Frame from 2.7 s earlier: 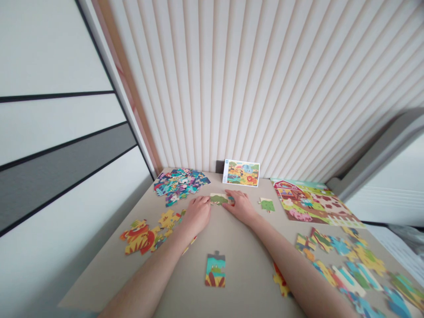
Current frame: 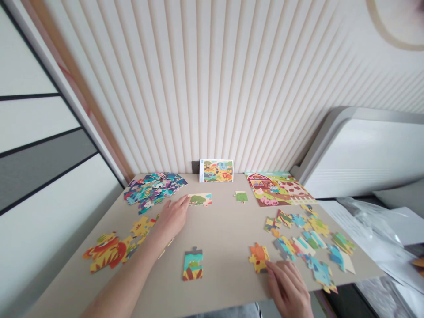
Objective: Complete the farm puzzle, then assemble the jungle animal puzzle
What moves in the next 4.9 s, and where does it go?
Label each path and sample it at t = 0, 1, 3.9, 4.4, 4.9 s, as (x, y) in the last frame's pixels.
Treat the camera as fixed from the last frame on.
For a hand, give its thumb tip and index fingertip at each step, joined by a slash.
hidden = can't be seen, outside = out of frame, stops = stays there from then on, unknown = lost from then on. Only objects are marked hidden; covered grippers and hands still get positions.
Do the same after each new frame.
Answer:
blue and cream puzzle piece: (341, 259) (327, 240) (302, 249) (262, 228) (262, 228)
left hand: (183, 208)/(192, 199) (152, 267)/(160, 246) stops
right hand: (263, 282)/(264, 265) (318, 235)/(315, 230) (299, 252)/(298, 224) (307, 238)/(312, 231) (310, 237)/(318, 219)

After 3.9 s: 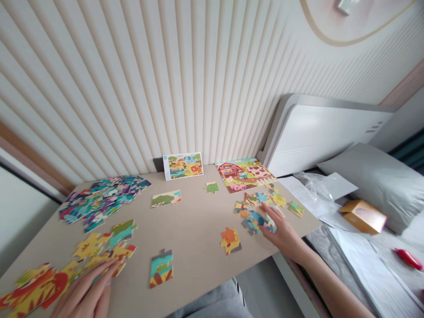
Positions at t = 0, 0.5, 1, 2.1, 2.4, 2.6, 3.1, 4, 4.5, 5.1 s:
teal and green puzzle piece with cloud: hidden (275, 211) (276, 208) (211, 209) (211, 209) (211, 209) (211, 209) (209, 209) (193, 203) (195, 206)
blue and cream puzzle piece: (266, 223) (235, 213) (235, 213) (233, 213) (235, 214) (234, 213) (223, 210) (220, 209) hidden hidden
right hand: (263, 226)/(261, 202) (270, 212)/(274, 206) (273, 211)/(278, 195) (226, 209)/(219, 198) (236, 222)/(231, 207) (235, 219)/(230, 206) (224, 215)/(218, 201) (213, 215)/(207, 203) (197, 208)/(191, 194) (199, 204)/(197, 196)

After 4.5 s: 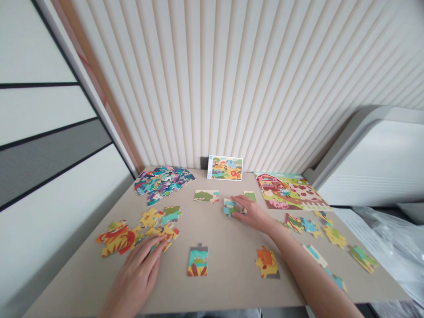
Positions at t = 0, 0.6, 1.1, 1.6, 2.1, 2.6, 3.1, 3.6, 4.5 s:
teal and green puzzle piece with cloud: (230, 208) (231, 211) (228, 218) (230, 221) (230, 221) (230, 221) (230, 218) (230, 214) (237, 196)
blue and cream puzzle piece: hidden hidden (244, 218) (249, 216) (251, 218) (263, 219) stops
right hand: (234, 214)/(229, 198) (236, 210)/(234, 201) (236, 219)/(232, 207) (243, 221)/(238, 204) (252, 226)/(246, 208) (239, 231)/(233, 213) (233, 230)/(232, 209) (236, 221)/(232, 204) (244, 200)/(239, 188)

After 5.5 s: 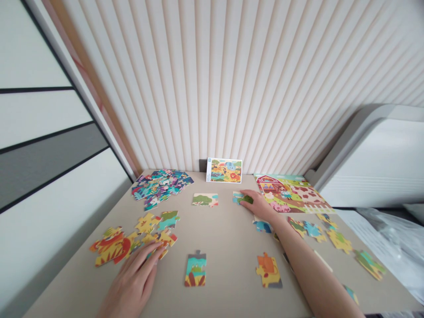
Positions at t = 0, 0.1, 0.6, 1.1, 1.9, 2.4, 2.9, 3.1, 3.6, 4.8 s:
right hand: (242, 202)/(239, 192) (242, 202)/(240, 192) (242, 201)/(240, 193) (243, 202)/(239, 194) (244, 205)/(240, 196) (243, 205)/(241, 195) (274, 200)/(266, 193) (284, 245)/(276, 237) (294, 248)/(288, 242) (316, 290)/(309, 280)

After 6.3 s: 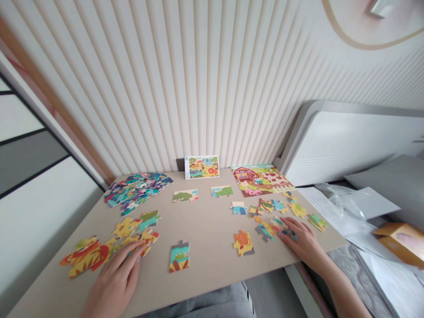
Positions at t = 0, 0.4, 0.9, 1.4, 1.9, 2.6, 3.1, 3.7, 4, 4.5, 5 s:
cream puzzle piece with green foliage and red patch: (192, 195) (192, 195) (190, 193) (183, 193) (172, 192) stops
cream corner puzzle piece with round tree: (179, 196) (179, 196) (178, 195) (172, 194) (162, 194) stops
blue and cream puzzle piece: (238, 208) (238, 208) (238, 208) (238, 208) (238, 208) (238, 207) (227, 203) (207, 194) stops
cream puzzle piece with blue cloud and red edge: (284, 228) (265, 209) (193, 192) (188, 193) (181, 191) stops
left hand: (138, 261)/(146, 245) (158, 243)/(169, 231) (191, 206)/(197, 200) (190, 207)/(195, 202) (190, 208)/(196, 202) (189, 208)/(196, 202) (186, 208)/(192, 203) (183, 207)/(189, 202) (183, 208)/(189, 202) (182, 208)/(188, 203) (200, 206)/(204, 198)
right hand: (280, 233)/(279, 220) (265, 218)/(265, 200) (206, 197)/(199, 190) (206, 200)/(200, 197) (220, 185)/(215, 182) (241, 209)/(238, 199) (230, 208)/(224, 196) (210, 198)/(204, 191) (207, 198)/(203, 192) (206, 199)/(203, 195) (216, 197)/(212, 189)

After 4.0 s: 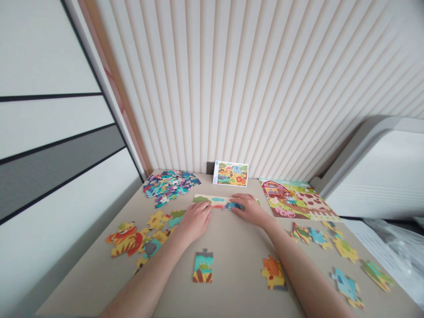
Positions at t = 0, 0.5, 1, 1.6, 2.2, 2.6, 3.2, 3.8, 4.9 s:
green tree corner puzzle piece: hidden hidden (250, 205) (253, 206) (261, 204) (261, 204) (254, 207) (253, 207) (259, 207)
left hand: (209, 213)/(215, 208) (209, 213)/(214, 209) (227, 216)/(231, 207) (228, 215)/(233, 208) (228, 217)/(233, 206) (222, 213)/(226, 206) (188, 202)/(192, 199) (191, 203)/(195, 196) (192, 204)/(198, 196)
right hand: (233, 208)/(229, 201) (232, 209)/(229, 204) (243, 209)/(238, 199) (246, 209)/(241, 200) (239, 210)/(233, 202) (236, 210)/(228, 206) (249, 210)/(244, 199) (247, 210)/(242, 198) (255, 208)/(253, 196)

